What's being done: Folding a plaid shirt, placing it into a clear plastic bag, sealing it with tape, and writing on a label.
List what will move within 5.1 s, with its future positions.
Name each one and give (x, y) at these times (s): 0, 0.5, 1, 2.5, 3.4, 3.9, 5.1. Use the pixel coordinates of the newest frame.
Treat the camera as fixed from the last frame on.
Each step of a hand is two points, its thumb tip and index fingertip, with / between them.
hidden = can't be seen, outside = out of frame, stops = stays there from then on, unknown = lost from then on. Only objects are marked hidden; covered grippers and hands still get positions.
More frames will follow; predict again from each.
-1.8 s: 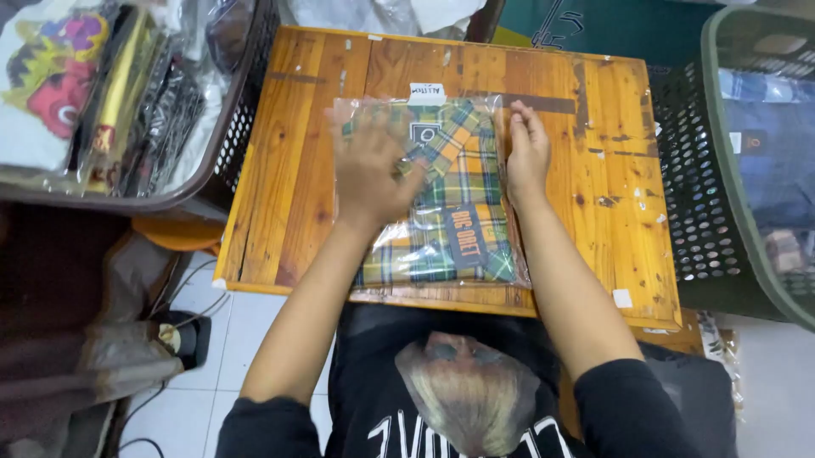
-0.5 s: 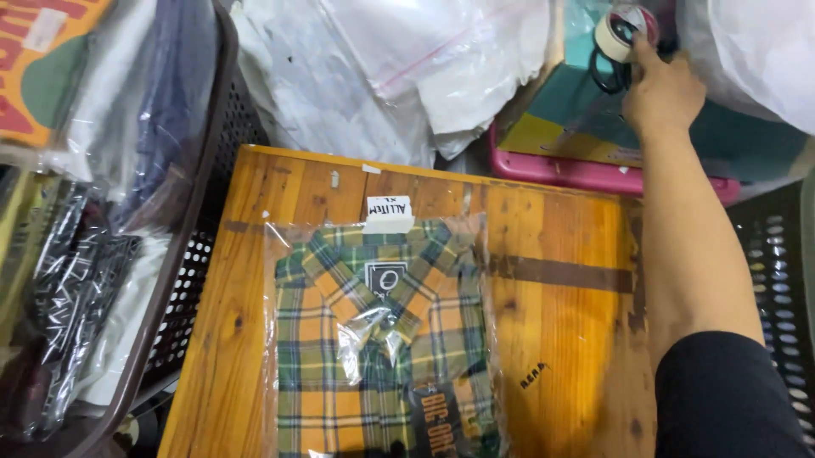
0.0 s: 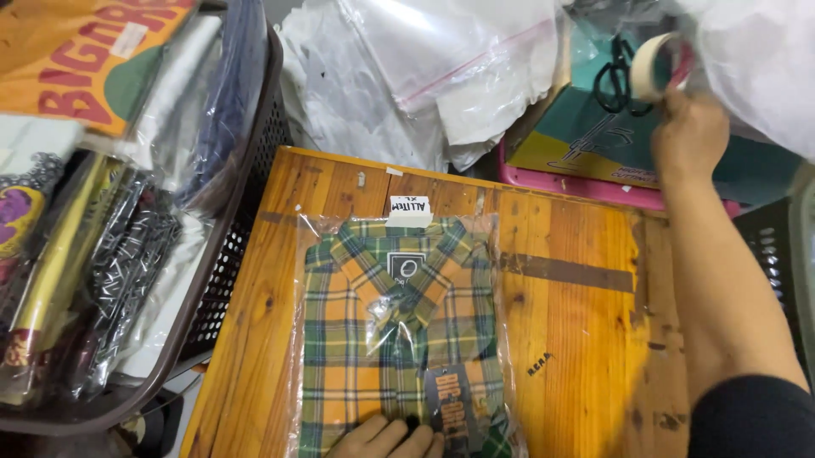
roll of masking tape: (661, 67) (486, 383) (475, 394) (474, 431) (471, 421) (473, 422) (477, 426)
black and white thread snips: (667, 66) (491, 325) (597, 332) (563, 443) (547, 433) (551, 423) hidden
left hand: (439, 445)/(440, 434) outside/(481, 387) (477, 429)/(465, 401) outside outside outside outside
right hand: (677, 109)/(666, 97) (507, 391)/(512, 376) (636, 345)/(630, 342) (519, 437)/(512, 418) (523, 402)/(520, 412) (525, 406)/(515, 412) (537, 415)/(531, 433)

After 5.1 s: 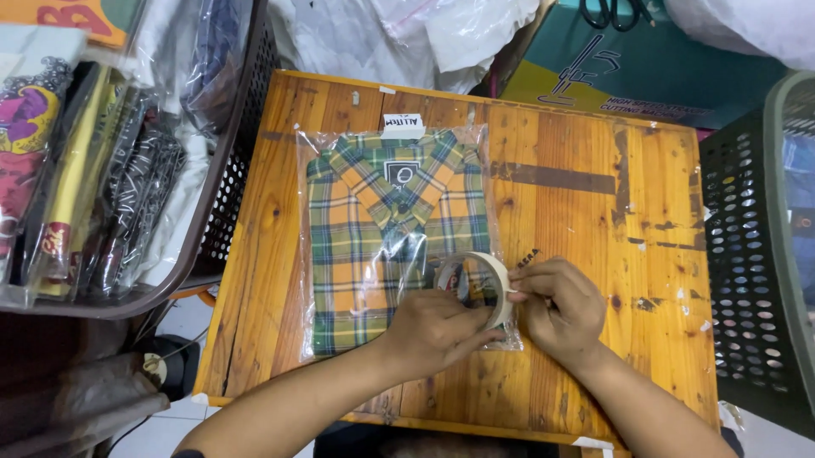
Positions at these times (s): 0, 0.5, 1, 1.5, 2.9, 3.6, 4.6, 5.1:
roll of masking tape: (472, 291) (452, 275) (428, 327) (399, 312) (420, 320) (432, 323) (437, 323) (451, 310)
black and white thread snips: hidden hidden hidden hidden (474, 275) (459, 285) (460, 279) (497, 254)
small masking tape label: hidden hidden hidden hidden hidden hidden (432, 269) (411, 242)
left hand: (504, 335)/(492, 318) (483, 309)/(443, 273) (463, 307)/(448, 279) (416, 260)/(431, 256) (419, 266)/(448, 254) (420, 276)/(458, 257) (416, 277)/(454, 255) (436, 264)/(432, 232)
right hand: (525, 279)/(520, 291) (506, 297)/(510, 312) (461, 266)/(472, 268) (488, 217)/(471, 172) (491, 270)/(470, 263) (467, 274)/(448, 275) (473, 266)/(456, 274) (459, 297)/(476, 266)

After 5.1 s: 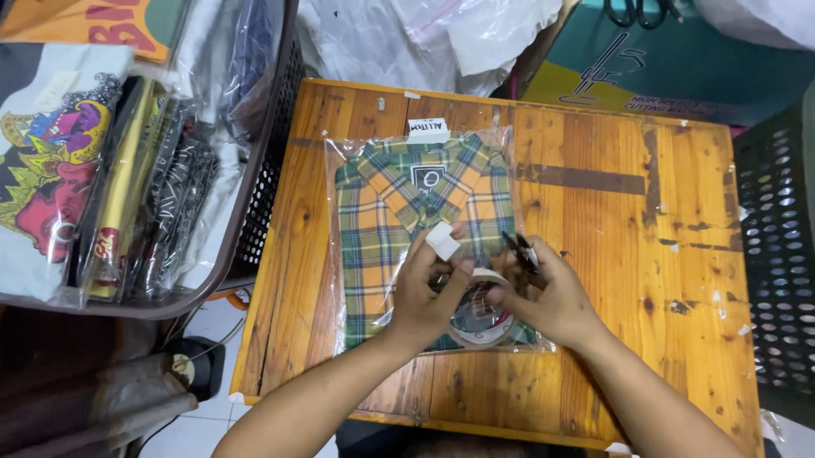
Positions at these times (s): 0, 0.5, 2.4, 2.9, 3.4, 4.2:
roll of masking tape: (480, 308) (632, 216) (640, 209) stops
black and white thread snips: (523, 253) (687, 186) (656, 219) stops
green pencil: (670, 9) (670, 9) (670, 9) outside (633, 141) (560, 304)
small masking tape label: (442, 240) (481, 275) hidden hidden (512, 346) (503, 323)
left hand: (468, 262)/(462, 231) (489, 284)/(502, 283) unknown
right hand: (489, 295)/(505, 265) (647, 196)/(674, 208) (691, 33)/(687, 24) (695, 35)/(699, 8) (625, 202)/(619, 204) (510, 342)/(525, 308)

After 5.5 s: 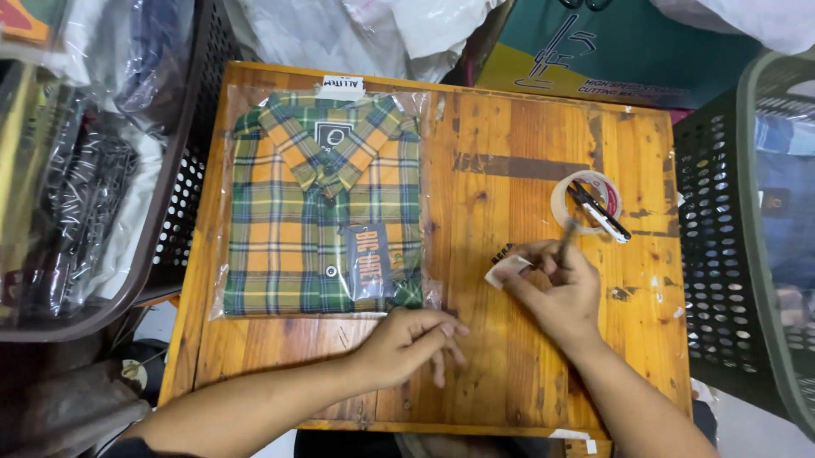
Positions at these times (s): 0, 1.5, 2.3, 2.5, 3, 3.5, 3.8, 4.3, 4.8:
green pencil: (567, 242) (585, 288) (566, 308) (561, 304) (551, 303) (551, 298) (549, 299) (552, 300) (555, 297)
small masking tape label: (507, 270) (489, 270) stops
left hand: (452, 329)/(469, 339) (461, 365)/(474, 360) (458, 362)/(473, 356) stops
right hand: (503, 273)/(530, 264) (521, 259)/(495, 262) (499, 289)/(519, 299) (494, 286)/(515, 299) (488, 283)/(514, 300) (489, 285)/(503, 293) (489, 282)/(508, 295) (492, 282)/(515, 296) (494, 281)/(515, 294)

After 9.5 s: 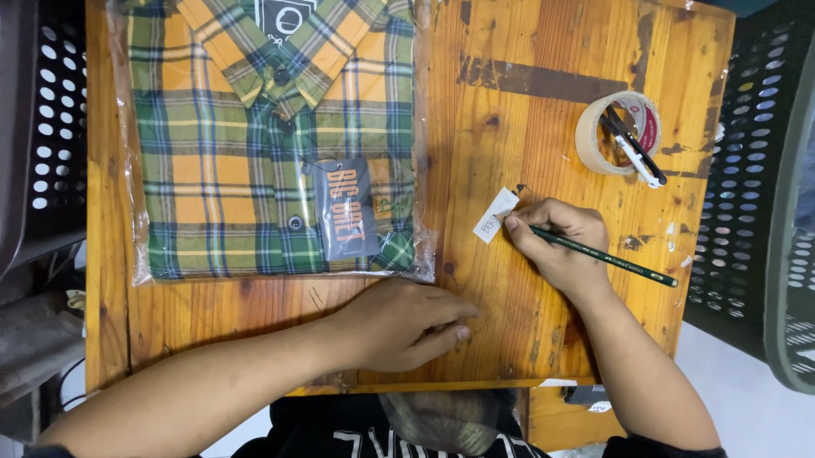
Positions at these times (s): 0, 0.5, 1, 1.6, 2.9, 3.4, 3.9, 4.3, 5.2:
right hand: (508, 219)/(531, 241) (512, 219)/(533, 237) (514, 220)/(521, 230) (511, 214)/(515, 224) (518, 213)/(523, 226) (518, 213)/(538, 235) (522, 210)/(545, 230) (513, 210)/(527, 226) (519, 210)/(539, 233)

